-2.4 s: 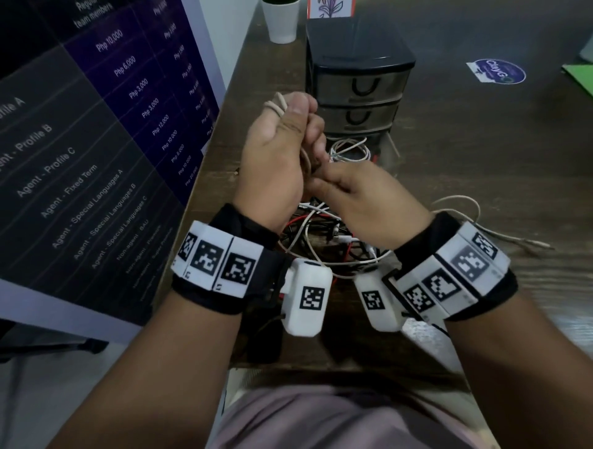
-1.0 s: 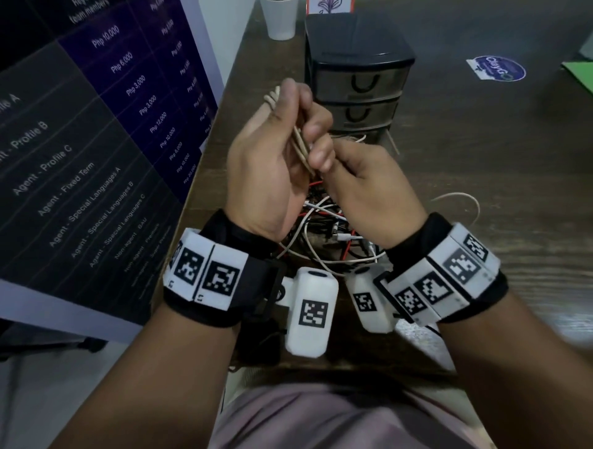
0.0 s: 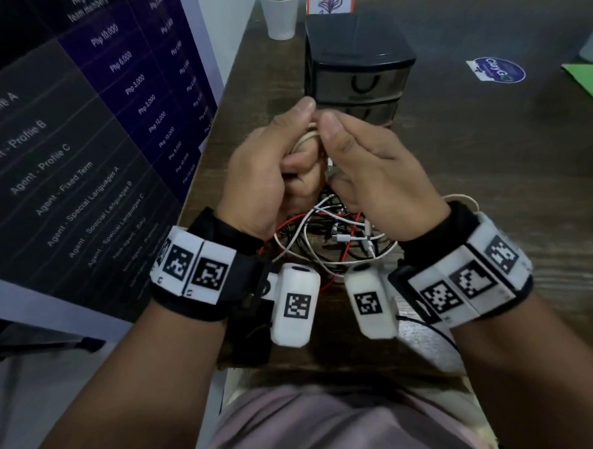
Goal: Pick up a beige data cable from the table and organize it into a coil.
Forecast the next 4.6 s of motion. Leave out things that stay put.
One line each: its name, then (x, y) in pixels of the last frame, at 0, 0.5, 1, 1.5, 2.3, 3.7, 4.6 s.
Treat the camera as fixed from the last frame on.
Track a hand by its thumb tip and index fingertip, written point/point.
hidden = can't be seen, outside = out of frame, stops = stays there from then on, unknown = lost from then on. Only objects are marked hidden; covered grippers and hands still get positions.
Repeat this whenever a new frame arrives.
beige data cable: (308, 139) (306, 125) (300, 140) (326, 157) (323, 166) (329, 177) (318, 165)
left hand: (305, 104)/(285, 170) (305, 75)/(331, 158) (327, 91)/(315, 149) (307, 108)/(317, 147) (320, 114)/(310, 163) (309, 122)/(319, 171) (305, 131)/(306, 171)
right hand: (331, 126)/(297, 139) (334, 108)/(312, 86) (325, 113)/(309, 107) (337, 127)/(325, 115) (341, 129)/(318, 123) (314, 168)/(331, 128) (326, 170)/(322, 153)

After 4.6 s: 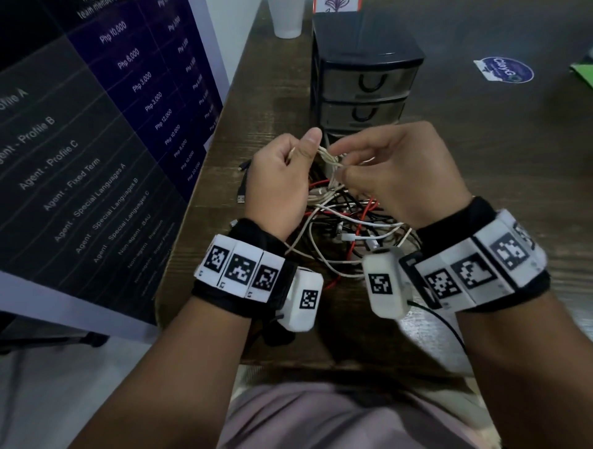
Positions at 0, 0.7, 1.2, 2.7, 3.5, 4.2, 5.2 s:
beige data cable: (326, 163) (321, 166) (331, 157) (331, 165) (331, 161) (336, 158) (341, 151)
left hand: (313, 129)/(313, 170) (294, 119)/(299, 154) (299, 124)/(319, 149) (303, 136)/(334, 154) (305, 133)/(320, 159) (306, 130)/(327, 154) (310, 154)/(313, 141)
right hand: (334, 169)/(330, 151) (340, 157)/(330, 145) (348, 150)/(340, 138) (346, 175)/(339, 132) (335, 162)/(357, 117) (345, 165)/(357, 92) (361, 161)/(375, 98)

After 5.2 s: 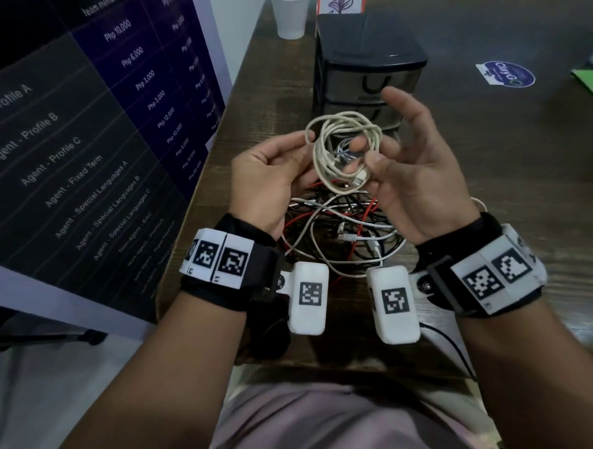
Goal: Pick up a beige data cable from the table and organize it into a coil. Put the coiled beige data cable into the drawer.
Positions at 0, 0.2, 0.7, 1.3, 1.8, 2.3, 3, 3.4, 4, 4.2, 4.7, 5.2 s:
beige data cable: (344, 151) (343, 151) (350, 154) (353, 167) (379, 187) (383, 132) (366, 143) stops
left hand: (313, 154)/(316, 141) (309, 149)/(314, 137) (354, 160)/(326, 130) (338, 186)/(344, 167) (344, 223)/(359, 208) (362, 171)/(354, 152) (342, 176)/(349, 169) (339, 175)/(343, 173) (335, 179)/(348, 172) (335, 179)/(348, 172) (335, 178)/(354, 163) (344, 186)/(362, 168)
right hand: (364, 162)/(379, 99) (358, 159)/(373, 103) (357, 164)/(379, 115) (364, 170)/(375, 138) (390, 185)/(406, 161) (398, 126)/(408, 109) (382, 139)/(381, 132) (394, 134)/(399, 132) (386, 125)/(393, 125) (370, 169)/(388, 181) (392, 151)/(422, 139) (406, 149)/(424, 137)

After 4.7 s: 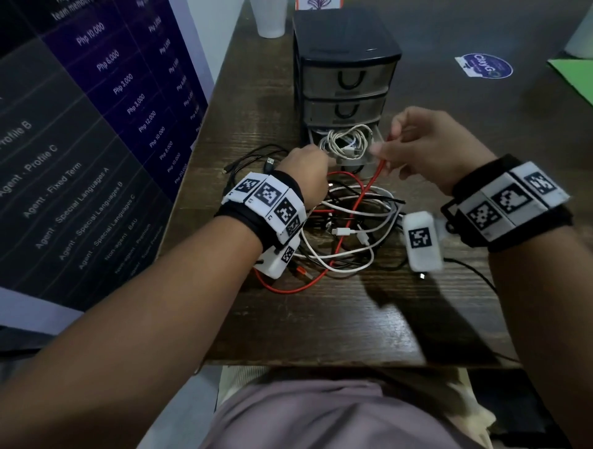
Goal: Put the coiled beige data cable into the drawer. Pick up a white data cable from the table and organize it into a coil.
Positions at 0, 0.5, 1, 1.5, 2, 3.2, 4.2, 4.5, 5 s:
beige data cable: (347, 142) (347, 142) (336, 143) (334, 146) (331, 144) (343, 143) stops
white data cable: (350, 220) (350, 220) (350, 220) (350, 220) (350, 220) (350, 220) (311, 184) (298, 147) (368, 102)
left hand: (317, 175)/(335, 160) (326, 183)/(343, 165) (322, 186)/(329, 167) (327, 185)/(335, 167) (326, 186)/(335, 166) (302, 166)/(322, 146) (280, 170)/(298, 165) (300, 147)/(301, 138) (286, 178)/(293, 196)
right hand: (370, 147)/(397, 134) (385, 144)/(402, 131) (335, 150)/(345, 155) (346, 152)/(343, 140) (348, 159)/(344, 154) (357, 100)/(351, 105) (326, 199)/(325, 179) (328, 145)/(323, 160) (461, 53)/(444, 74)

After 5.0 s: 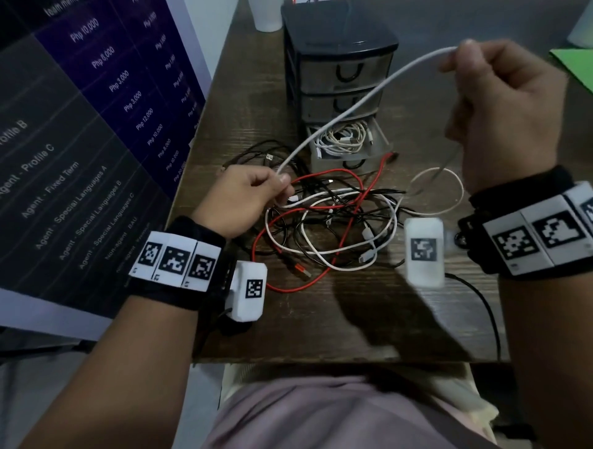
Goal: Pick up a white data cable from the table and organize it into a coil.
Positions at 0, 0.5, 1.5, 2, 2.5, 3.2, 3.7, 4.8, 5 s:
white data cable: (369, 94) (368, 111) (326, 156) (349, 134) (381, 100) (379, 116) (315, 132) (344, 83) (329, 71)
red cable: (334, 218) (334, 218) (334, 218) (334, 218) (334, 218) (300, 204) (303, 208) (293, 231) (293, 231)
left hand: (286, 174)/(293, 192) (277, 162)/(281, 168) (327, 159)/(341, 145) (319, 230)/(318, 210) (308, 206)/(315, 205) (306, 119)/(299, 149) (333, 125)/(328, 139) (296, 118)/(299, 161) (248, 124)/(273, 102)
right hand: (464, 42)/(447, 64) (473, 50)/(477, 53) (309, 163)/(296, 119) (372, 60)/(373, 75) outside/(466, 17) (444, 93)/(438, 106) (329, 140)/(327, 134) (395, 49)/(396, 45) (391, 74)/(394, 51)

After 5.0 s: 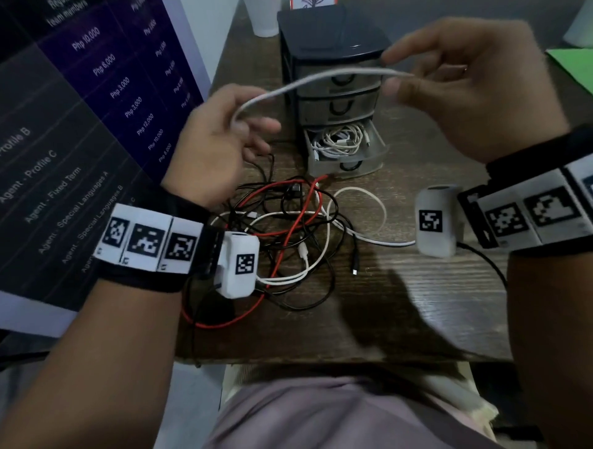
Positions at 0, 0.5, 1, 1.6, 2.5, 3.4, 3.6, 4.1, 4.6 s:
white data cable: (320, 76) (328, 57) (341, 198) (366, 196) (291, 207) (297, 224) (340, 195) (345, 257) (309, 124)
left hand: (244, 128)/(269, 106) (203, 41)/(224, 87) (165, 133)/(146, 138) (330, 138)/(331, 84) (286, 108)/(287, 120) (298, 166)/(298, 175) (276, 163)/(275, 171) (273, 132)/(264, 170) (283, 117)/(292, 155)
right hand: (382, 77)/(385, 55) (373, 141)/(387, 119) (473, 66)/(469, 106) (328, 125)/(312, 99) (352, 192)/(351, 177) (456, 44)/(448, 70) (521, 3)/(499, 45) (425, 55)/(416, 40) (319, 131)/(308, 145)

